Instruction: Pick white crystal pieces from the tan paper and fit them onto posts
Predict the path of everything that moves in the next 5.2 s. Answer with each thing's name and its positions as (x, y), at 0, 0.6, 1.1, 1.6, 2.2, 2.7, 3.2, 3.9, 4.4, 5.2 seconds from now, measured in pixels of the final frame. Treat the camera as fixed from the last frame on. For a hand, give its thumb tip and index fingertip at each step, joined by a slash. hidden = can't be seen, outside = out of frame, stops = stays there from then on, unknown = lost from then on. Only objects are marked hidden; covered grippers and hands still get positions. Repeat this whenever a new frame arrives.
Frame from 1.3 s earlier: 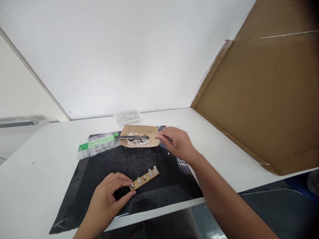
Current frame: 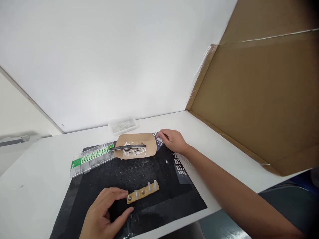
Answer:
small clear white crystal piece: hidden hidden hidden hidden hidden hidden (172, 140) (176, 128) (155, 137) (137, 165)
left hand: (128, 208)/(127, 195) (112, 199)/(114, 181) (111, 183)/(93, 162) (109, 151)/(113, 139) (113, 154)/(108, 138) (113, 155)/(108, 139) unknown
right hand: (160, 133)/(158, 138) (170, 128)/(166, 122) (164, 134)/(163, 124) (166, 133)/(163, 132) (182, 129)/(174, 127) (175, 136)/(179, 137) (171, 140)/(173, 138) (174, 121)/(176, 126) (159, 134)/(160, 139) (136, 169)/(141, 168)

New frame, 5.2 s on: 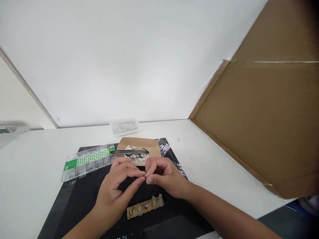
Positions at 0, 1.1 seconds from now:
left hand: (140, 178)/(145, 175) (145, 180)/(147, 189)

